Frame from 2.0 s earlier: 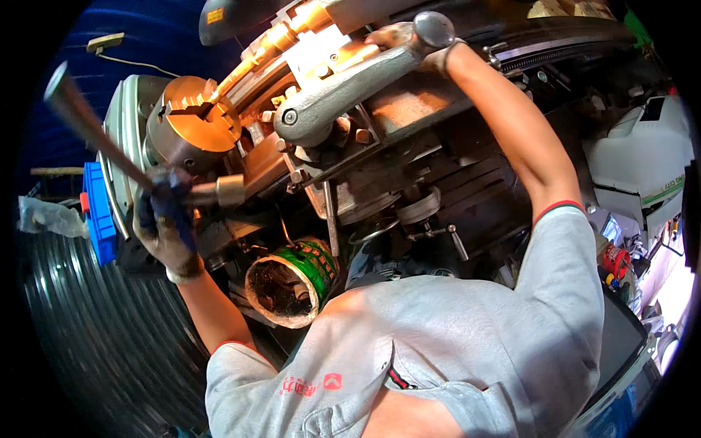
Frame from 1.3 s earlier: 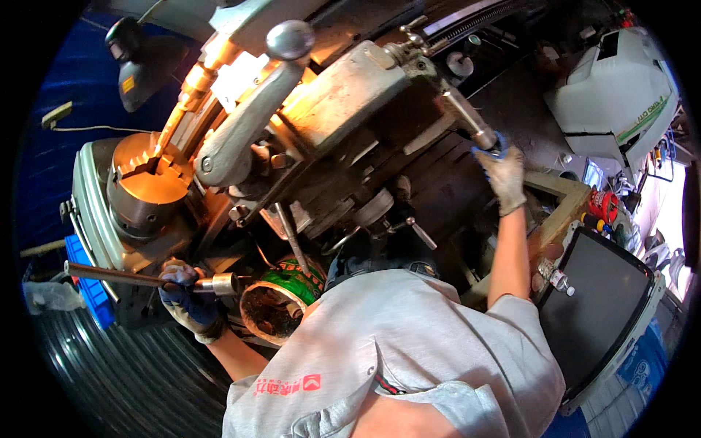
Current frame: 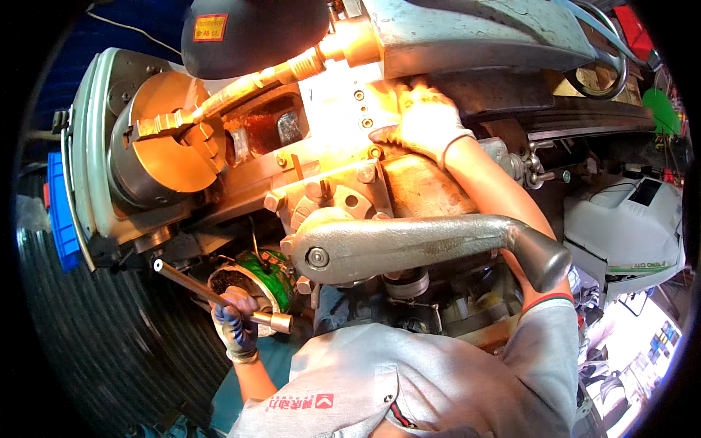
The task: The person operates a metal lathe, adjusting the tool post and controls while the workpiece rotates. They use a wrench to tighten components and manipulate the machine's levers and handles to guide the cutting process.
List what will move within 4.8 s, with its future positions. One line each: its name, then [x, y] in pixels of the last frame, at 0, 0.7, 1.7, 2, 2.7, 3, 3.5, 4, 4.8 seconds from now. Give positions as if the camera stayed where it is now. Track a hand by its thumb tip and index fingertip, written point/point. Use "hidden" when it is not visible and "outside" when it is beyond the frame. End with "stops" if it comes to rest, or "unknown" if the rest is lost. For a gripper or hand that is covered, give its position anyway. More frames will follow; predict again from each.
T-handle socket wrench: [219, 301] [216, 295] [213, 295] [215, 296] [213, 319] [211, 323] [222, 315] [220, 324] [233, 324]
chrome ratchet wrench: hidden hidden hidden [506, 208] [506, 208] [497, 207] [511, 182] [505, 207] [509, 210]
small rectangular steel block: [392, 109] [392, 110] [507, 143] [492, 231] hidden hidden hidden hidden hidden
left hand: [228, 312]/[239, 309] [225, 306]/[234, 303] [229, 309]/[240, 307] [228, 309]/[240, 306] [228, 333]/[239, 328] [227, 335]/[239, 330] [233, 329]/[246, 323] [233, 335]/[245, 331] [246, 336]/[259, 333]
right hand: [381, 135]/[402, 93] [401, 116]/[404, 104] [508, 169]/[510, 149] [491, 241]/[503, 227] [472, 227]/[490, 218] [485, 216]/[511, 198] [501, 198]/[507, 184] [506, 228]/[520, 211] [507, 213]/[521, 190]

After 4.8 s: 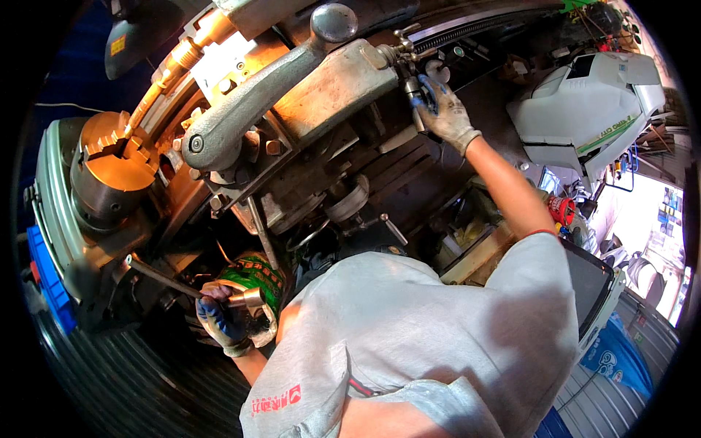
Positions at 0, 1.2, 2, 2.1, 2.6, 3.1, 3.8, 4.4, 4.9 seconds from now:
T-handle socket wrench: [191, 291] [190, 277] [301, 235] [306, 246] [362, 214] [424, 155] [396, 116] hidden hidden
left hand: [204, 299]/[218, 295] [205, 287]/[217, 285] [268, 267]/[261, 255] [288, 265]/[279, 246] [339, 217]/[346, 198] [412, 187]/[408, 159] [386, 138]/[379, 116] [392, 140]/[388, 115] [396, 204]/[398, 162]
right hand: [417, 106]/[422, 82] [406, 110]/[424, 84] [400, 205]/[396, 171] [364, 238]/[347, 207] [406, 232]/[404, 211] [433, 172]/[431, 157] [411, 116]/[415, 105] [420, 125]/[437, 101] [417, 121]/[433, 97]

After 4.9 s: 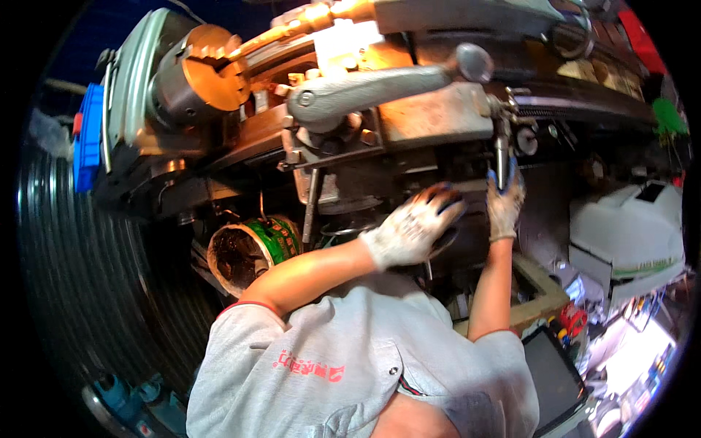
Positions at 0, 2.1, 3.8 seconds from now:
chrome ratchet wrench: [502, 155] [473, 143] [473, 143]
round carriage handwheel: [345, 232] [376, 239] [365, 234]
left hand: [441, 239]/[461, 204] [386, 239]/[394, 231] [335, 230]/[339, 234]
right hand: [490, 176]/[514, 161] [422, 261]/[424, 255] [422, 266]/[422, 263]

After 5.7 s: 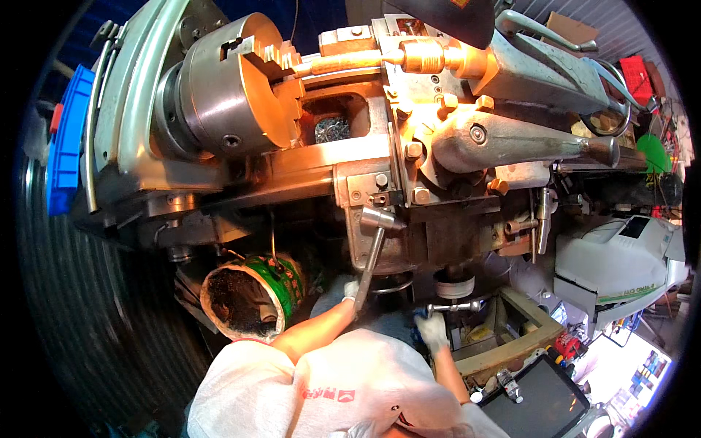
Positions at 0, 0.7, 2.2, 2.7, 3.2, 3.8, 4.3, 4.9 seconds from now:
left hand: [362, 277]/[369, 283] [362, 275]/[368, 280] [363, 275]/[369, 277] [365, 278]/[370, 284] [365, 281]/[370, 285] [363, 274]/[369, 278] [375, 281]/[384, 285] [362, 274]/[369, 280]
right hand: [434, 317]/[432, 317] [437, 319]/[438, 316] [453, 324]/[451, 321] [441, 333]/[435, 329] [427, 310]/[431, 309] [422, 309]/[432, 303] [422, 306]/[427, 304] [423, 304]/[425, 303]

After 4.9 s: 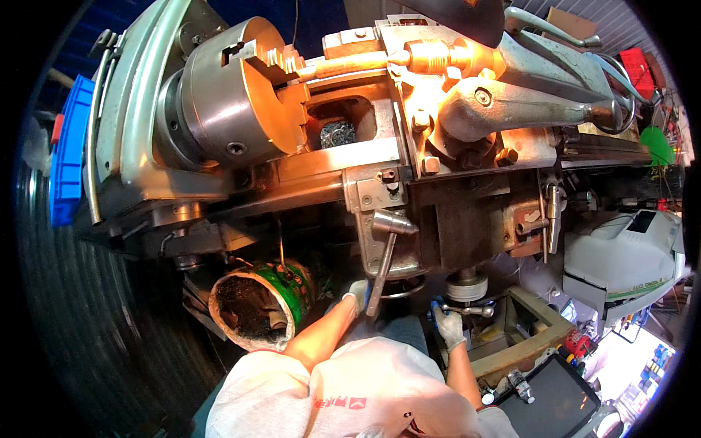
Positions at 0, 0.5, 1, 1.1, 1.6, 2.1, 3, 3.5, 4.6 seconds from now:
left hand: [371, 280]/[378, 286] [371, 277]/[378, 286] [313, 265]/[313, 262] [326, 273]/[325, 263] [446, 311]/[439, 295] [446, 307]/[439, 292] [439, 295]/[443, 290] [442, 293]/[445, 283] [448, 295]/[448, 288]
right hand: [434, 307]/[436, 307] [431, 307]/[441, 305] [441, 307]/[437, 306] [448, 308]/[445, 307] [481, 304]/[496, 291] [468, 316]/[474, 305] [431, 312]/[436, 315] stops

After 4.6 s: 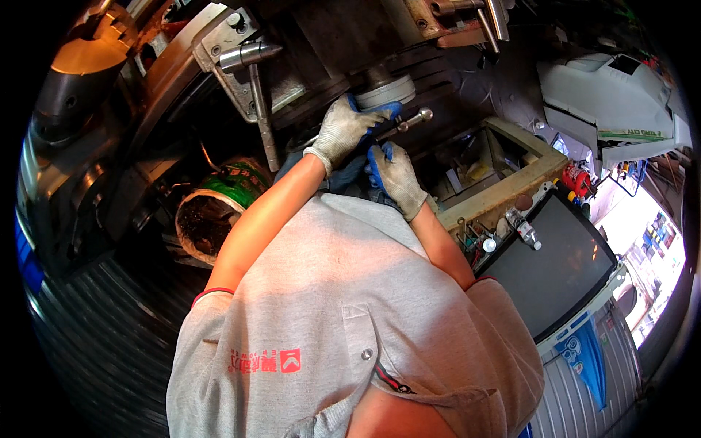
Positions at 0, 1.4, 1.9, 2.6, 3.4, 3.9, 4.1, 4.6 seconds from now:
thin bent metal control lever: [208, 158] [208, 158] [208, 158] [208, 158] [208, 158] [221, 156] [200, 160] [185, 156]
left hand: [375, 118]/[372, 110] [374, 117]/[382, 113] [378, 116]/[373, 110] [374, 117]/[376, 113] [198, 214]/[212, 198] [231, 163]/[238, 161] [210, 167]/[215, 168] [191, 163]/[195, 165]
right hand: [370, 150]/[372, 151] [376, 145]/[375, 156] [376, 147]/[376, 157] [378, 148]/[376, 157] [412, 134]/[402, 138] [443, 159]/[439, 161] [440, 171]/[432, 174] [435, 193]/[427, 199]

